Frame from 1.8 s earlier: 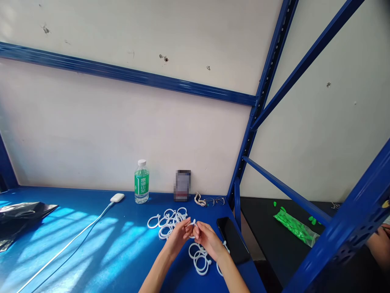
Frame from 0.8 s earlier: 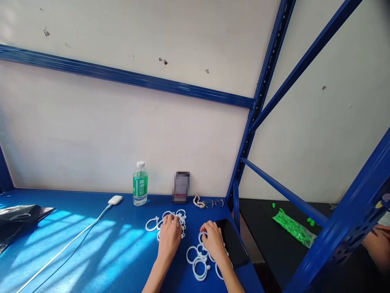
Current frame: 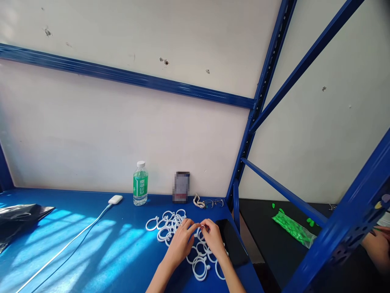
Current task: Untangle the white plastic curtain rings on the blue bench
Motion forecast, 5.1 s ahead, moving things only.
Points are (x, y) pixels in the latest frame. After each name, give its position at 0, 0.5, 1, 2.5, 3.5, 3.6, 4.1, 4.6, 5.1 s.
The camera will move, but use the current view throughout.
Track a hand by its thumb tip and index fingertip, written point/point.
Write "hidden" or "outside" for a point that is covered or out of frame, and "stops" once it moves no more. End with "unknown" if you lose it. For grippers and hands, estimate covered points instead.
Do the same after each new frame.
white plastic curtain ring: (193, 255) (193, 255) (193, 255) (193, 255) (197, 231) (196, 230) (196, 231) (181, 224) hidden
left hand: (193, 234)/(204, 226) (196, 231)/(199, 232) (196, 228)/(194, 236) (184, 218)/(185, 225) (198, 229)/(198, 235) (197, 227)/(197, 233) (193, 226)/(183, 239) (185, 217)/(185, 228) (180, 222)/(183, 222)
right hand: (203, 227)/(200, 229) (193, 230)/(194, 227) (195, 225)/(195, 234) (196, 244)/(191, 241) (199, 221)/(198, 230) (200, 220)/(199, 233) (201, 220)/(204, 242) (205, 222)/(202, 222) (210, 230)/(207, 233)

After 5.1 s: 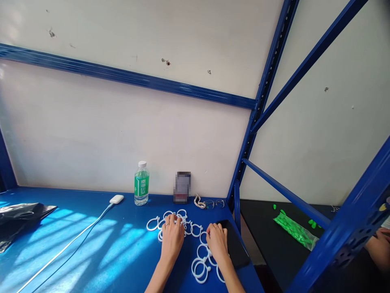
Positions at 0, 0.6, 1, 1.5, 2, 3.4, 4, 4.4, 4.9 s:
white plastic curtain ring: (205, 238) (198, 233) (198, 229) (195, 233) (192, 230) hidden hidden hidden hidden
left hand: (180, 222)/(183, 222) (197, 226)/(196, 232) (197, 224)/(196, 234) (195, 228)/(189, 239) (192, 223)/(186, 233) (198, 243)/(205, 239) (198, 233)/(201, 240) (194, 227)/(194, 235) (190, 226)/(191, 232)
right hand: (210, 231)/(207, 233) (197, 229)/(195, 226) (200, 228)/(197, 219) (205, 224)/(197, 224) (204, 225)/(197, 219) (202, 233)/(200, 225) (202, 225)/(201, 228) (198, 234)/(195, 235) (194, 244)/(193, 246)

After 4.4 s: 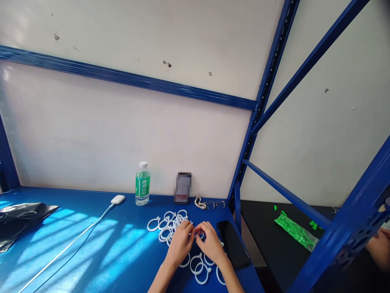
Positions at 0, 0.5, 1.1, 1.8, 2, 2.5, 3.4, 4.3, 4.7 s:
white plastic curtain ring: (185, 260) (189, 257) (194, 231) (195, 234) (194, 230) hidden hidden hidden hidden
white plastic curtain ring: (196, 265) (196, 265) (196, 265) (196, 265) (196, 265) (197, 263) (199, 232) (193, 232) (182, 225)
left hand: (194, 228)/(194, 236) (190, 226)/(192, 233) (194, 225)/(192, 237) (193, 231)/(185, 242) (190, 224)/(184, 236) (178, 223)/(182, 221) (200, 233)/(201, 241) (191, 227)/(182, 239) (186, 222)/(186, 228)
right hand: (199, 235)/(195, 235) (194, 244)/(193, 246) (196, 226)/(196, 232) (201, 225)/(202, 237) (202, 224)/(199, 232) (199, 259)/(189, 252) (198, 225)/(198, 228) (199, 225)/(201, 240) (207, 228)/(203, 224)

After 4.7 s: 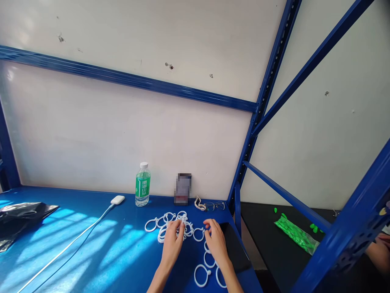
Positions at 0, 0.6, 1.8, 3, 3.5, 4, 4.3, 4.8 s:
white plastic curtain ring: hidden (201, 249) (195, 236) hidden hidden hidden hidden hidden
white plastic curtain ring: hidden hidden hidden (206, 248) (203, 243) (201, 233) (197, 232) (195, 243)
left hand: (186, 223)/(186, 230) (179, 227)/(183, 222) (193, 229)/(185, 242) (187, 228)/(191, 226) (205, 246)/(204, 249) (198, 230)/(199, 236) (198, 230)/(196, 232) (199, 230)/(193, 249)
right hand: (207, 230)/(203, 226) (209, 248)/(204, 243) (201, 226)/(205, 246) (213, 246)/(207, 242) (203, 237)/(202, 236) (204, 225)/(199, 229) (200, 230)/(197, 226) (196, 235)/(195, 234)

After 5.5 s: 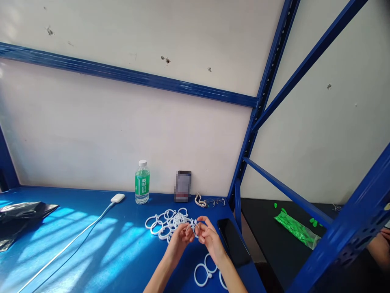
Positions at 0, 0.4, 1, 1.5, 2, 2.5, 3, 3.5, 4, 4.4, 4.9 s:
white plastic curtain ring: (201, 275) (200, 275) (192, 249) (198, 233) (199, 232) (199, 236) (196, 237) (185, 229) hidden hidden hidden
white plastic curtain ring: (210, 263) (210, 263) (210, 263) (210, 263) (210, 263) (210, 263) (210, 263) (210, 263) (210, 263) (204, 249) (197, 231)
left hand: (189, 221)/(185, 235) (179, 222)/(184, 218) (175, 225)/(183, 214) (196, 232)/(201, 225) (198, 230)/(197, 236) (200, 230)/(198, 244) unknown
right hand: (202, 235)/(198, 222) (198, 272)/(184, 257) (196, 245)/(191, 241) (199, 230)/(202, 227) (199, 223)/(199, 236) (199, 228)/(203, 240) (199, 231)/(205, 242) (199, 227)/(196, 228) (196, 238)/(194, 227) (195, 258)/(183, 236) (201, 230)/(204, 212)

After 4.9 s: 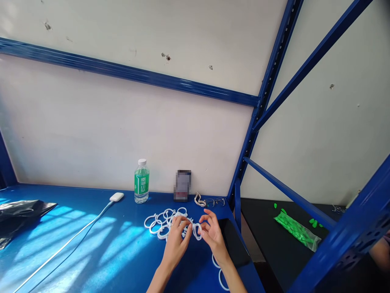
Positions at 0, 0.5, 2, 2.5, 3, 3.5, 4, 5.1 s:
white plastic curtain ring: (218, 259) (218, 259) (218, 259) (211, 248) (205, 238) (197, 230) (197, 240) hidden
left hand: (192, 225)/(194, 227) (198, 227)/(198, 236) (178, 222)/(180, 219) (179, 223)/(181, 222) (189, 227)/(193, 226) (198, 227)/(198, 231) (197, 229)/(189, 245) (176, 220)/(178, 219)
right hand: (201, 230)/(204, 211) (202, 228)/(200, 215) (214, 230)/(212, 238) (206, 248)/(198, 243) (206, 245)/(198, 228) (201, 237)/(201, 219) (207, 226)/(195, 222) (223, 283)/(219, 269)

